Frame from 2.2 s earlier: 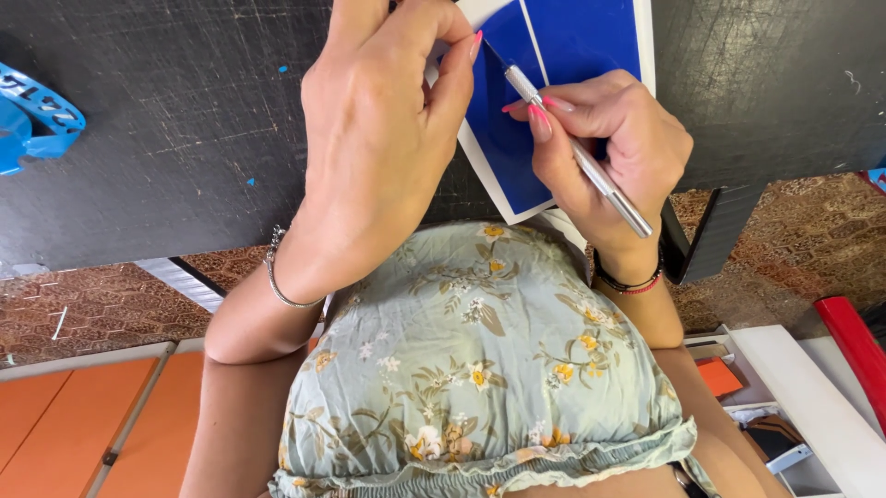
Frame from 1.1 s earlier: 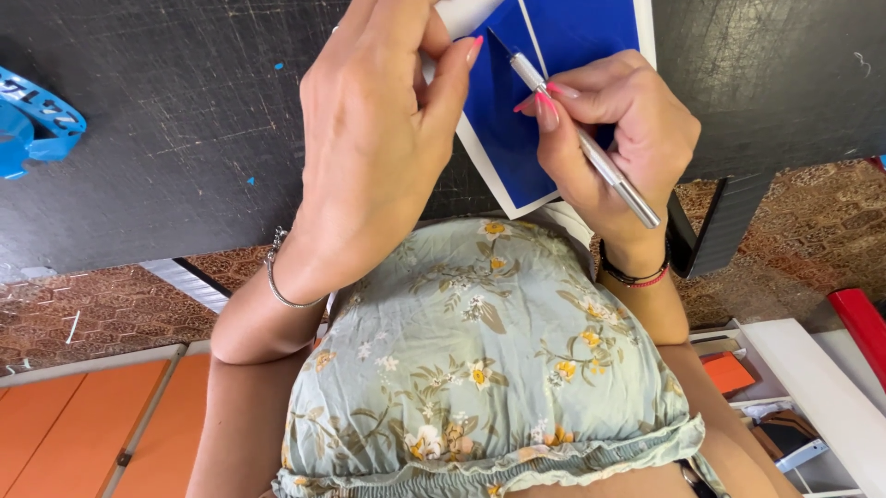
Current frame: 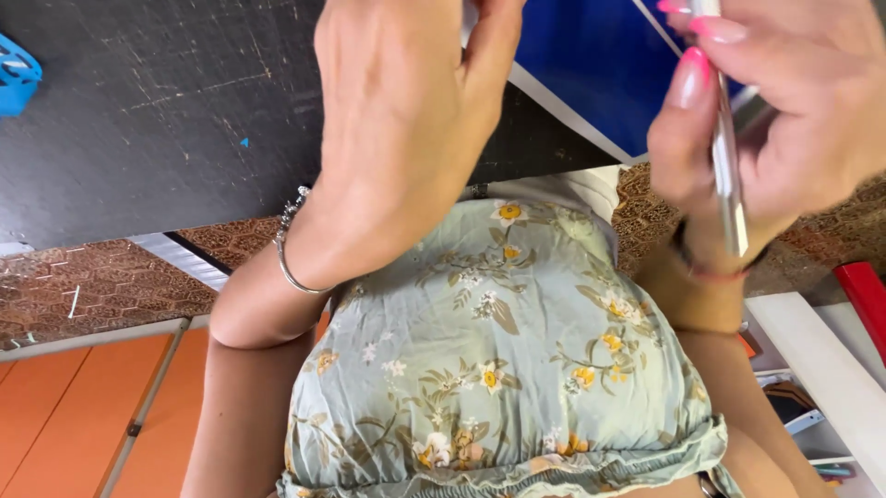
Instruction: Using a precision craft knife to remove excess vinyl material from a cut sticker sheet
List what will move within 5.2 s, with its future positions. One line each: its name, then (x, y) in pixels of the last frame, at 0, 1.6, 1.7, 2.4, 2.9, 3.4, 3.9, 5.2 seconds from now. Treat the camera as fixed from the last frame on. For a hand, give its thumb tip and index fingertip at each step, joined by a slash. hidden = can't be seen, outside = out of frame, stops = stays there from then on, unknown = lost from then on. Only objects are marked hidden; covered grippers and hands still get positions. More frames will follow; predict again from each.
silver craft knife: (721, 118) (677, 120) (676, 115) (689, 98) (692, 108) (646, 118) (626, 114) (591, 131)
blue vinyl sticker sheet with white backing: (609, 48) (580, 53) (579, 51) (615, 22) (636, 7) stops
left hand: outside/(441, 37) outside/(427, 35) outside/(423, 42) outside/(487, 45) outside/(496, 31) outside outside/(495, 12) outside/(512, 7)
right hand: (702, 60)/(714, 36) (650, 51)/(660, 49) (648, 43)/(663, 50) (675, 37)/(684, 62) (682, 45)/(687, 62) (615, 68)/(621, 74) (591, 65)/(604, 72) (573, 75)/(581, 94)

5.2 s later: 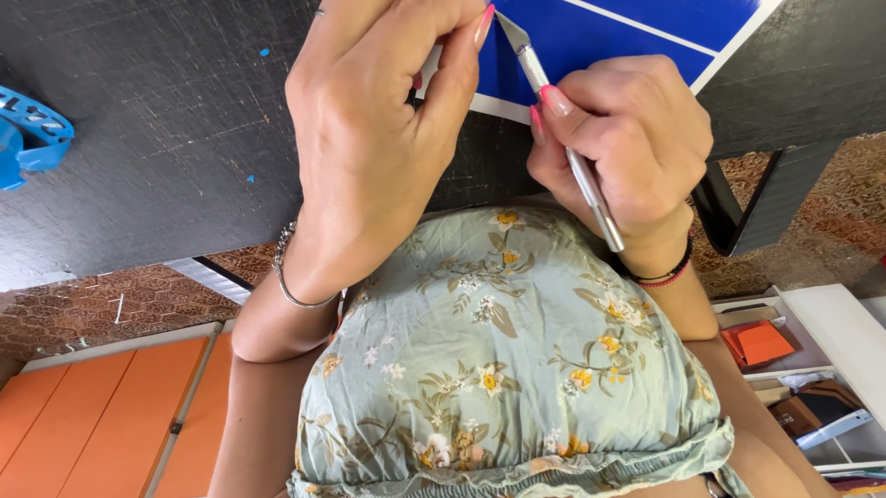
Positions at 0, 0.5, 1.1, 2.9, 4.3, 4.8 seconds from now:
silver craft knife: (568, 144) (575, 146) (569, 144) hidden (575, 203) (501, 171)
blue vinyl sticker sheet with white backing: (595, 28) (595, 28) (589, 27) outside (464, 43) (306, 110)
left hand: (458, 9)/(475, 38) (465, 3)/(456, 58) (453, 9)/(464, 46) outside/(416, 15) (364, 120)/(358, 130) (297, 185)/(292, 186)
right hand: (546, 92)/(556, 110) (551, 102)/(562, 108) (547, 96)/(559, 112) outside (573, 219)/(581, 98) (459, 159)/(487, 94)

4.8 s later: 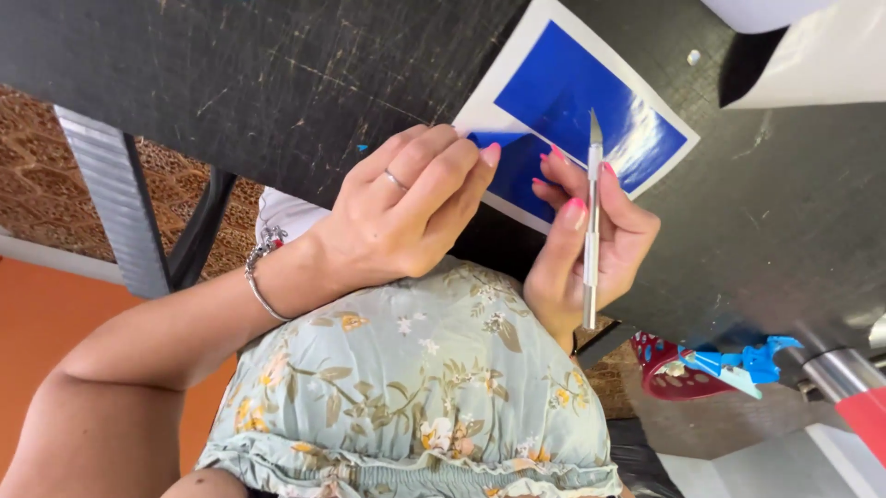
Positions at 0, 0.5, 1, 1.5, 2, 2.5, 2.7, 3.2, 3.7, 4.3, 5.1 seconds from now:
silver craft knife: (592, 228) (543, 238) (522, 230) (529, 228) (528, 227) (590, 238) (587, 232) (595, 229) (566, 230) (600, 218) (682, 194)
blue vinyl sticker sheet with white backing: (568, 127) (554, 124) (555, 118) (561, 115) (564, 114) (599, 114) (595, 113) (600, 119) (582, 112) (592, 104) (592, 99)
left hand: (495, 160)/(481, 157) (451, 106)/(460, 120) (464, 91)/(467, 115) (473, 88)/(473, 112) (482, 92)/(483, 114) (502, 143)/(502, 141) (497, 138)/(498, 136) (512, 94)/(520, 111) (514, 110)/(499, 105) (502, 97)/(507, 107) (537, 76)/(512, 105)
right hand: (578, 208)/(603, 184) (525, 201)/(544, 216) (510, 188)/(512, 202) (519, 189)/(521, 203) (519, 183)/(516, 199) (571, 200)/(580, 206) (571, 195)/(579, 200) (582, 191)/(588, 186) (548, 184)/(555, 195) (587, 166)/(596, 173) (687, 155)/(681, 139)

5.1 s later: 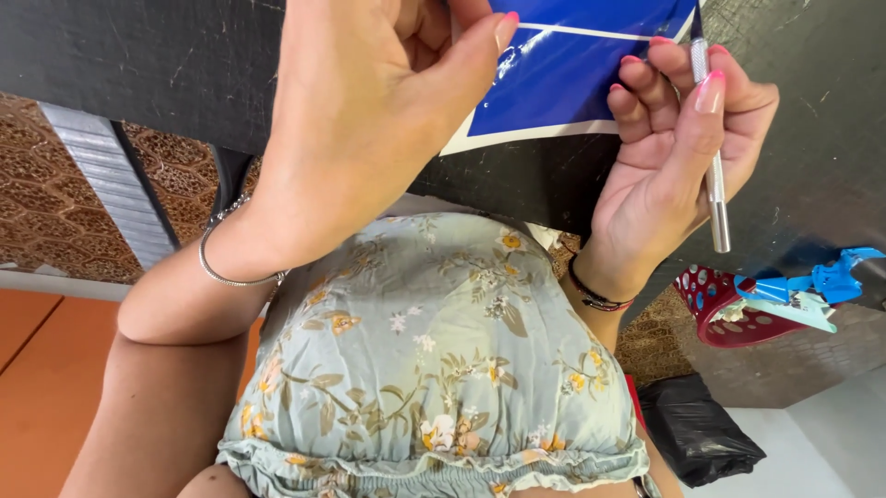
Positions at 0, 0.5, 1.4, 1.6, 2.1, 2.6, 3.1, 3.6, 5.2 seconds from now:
silver craft knife: (710, 138) (704, 142) (569, 185) (566, 183) (578, 189) (617, 180) (651, 173) (595, 175) (631, 241)
blue vinyl sticker sheet with white backing: (581, 35) (578, 39) (573, 47) (571, 48) (576, 49) (581, 69) (578, 36) (598, 43) (589, 36)
left hand: (503, 17)/(472, 60) (507, 20)/(472, 64) (493, 124)/(491, 58) (472, 132)/(485, 57) (484, 138)/(490, 59) (499, 129)/(516, 37) (496, 126)/(535, 13) (560, 112)/(554, 24) (621, 205)/(550, 6)
right hand: (715, 89)/(708, 68) (709, 92)/(702, 73) (554, 126)/(557, 143) (550, 125)/(551, 144) (552, 131)/(562, 142) (799, 143)/(796, 116) (655, 129)/(652, 138) (587, 125)/(593, 146) (640, 195)/(634, 217)

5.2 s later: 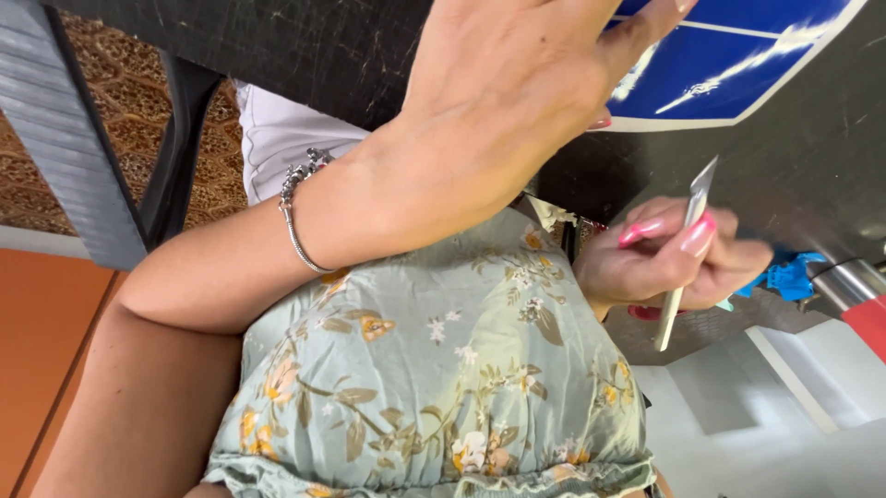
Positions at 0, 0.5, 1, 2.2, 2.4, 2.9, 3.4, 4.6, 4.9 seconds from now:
silver craft knife: (681, 260) (651, 204) (659, 183) (654, 211) (654, 214) (650, 219) (646, 220) (636, 246) (624, 250)
blue vinyl sticker sheet with white backing: (713, 35) (703, 39) (705, 33) (719, 37) (724, 36) (741, 30) (741, 26) (723, 32) (735, 34)
left hand: (694, 227)/outside (666, 120)/outside (638, 86)/outside (661, 128)/outside (659, 122)/outside (630, 123)/outside (583, 118)/outside (634, 33)/(647, 29) (687, 48)/(677, 5)
right hand: (704, 214)/(687, 234) (674, 158)/(652, 188) (680, 132)/(659, 161) (667, 150)/(661, 193) (662, 156)/(658, 195) (664, 162)/(656, 206) (659, 164)/(654, 203) (655, 190)/(644, 226) (632, 203)/(627, 235)

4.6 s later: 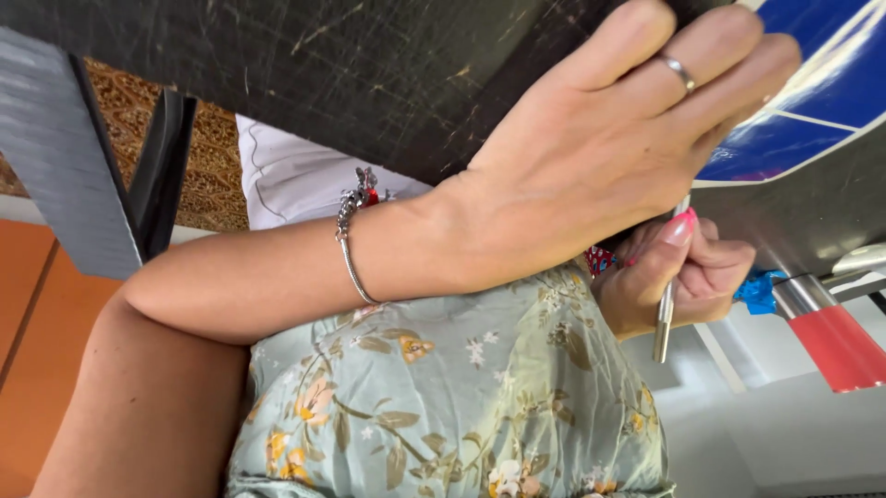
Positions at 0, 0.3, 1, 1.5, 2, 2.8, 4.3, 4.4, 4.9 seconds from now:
silver craft knife: (670, 277) (655, 280) (683, 271) (660, 252) (697, 255) (711, 253) (723, 111) (722, 113) (751, 102)
blue vinyl sticker sheet with white backing: (796, 83) (802, 84) (800, 92) (766, 93) (787, 100) (733, 89) (717, 85) stops
left hand: (706, 77)/(715, 73) (755, 95)/(747, 54) (745, 150)/(741, 118) (694, 151)/(739, 110) (721, 124)/(732, 104) (669, 161)/(688, 130) (710, 171)/(683, 169) (711, 173)/(687, 169) (724, 175)/(692, 171)
right hand: (693, 224)/(676, 258) (666, 235)/(657, 265) (685, 228)/(682, 240) (669, 194)/(669, 220) (670, 186)/(668, 170) (697, 195)/(690, 191) (753, 79)/(699, 149) (755, 82)/(700, 146) (793, 66)/(732, 126)

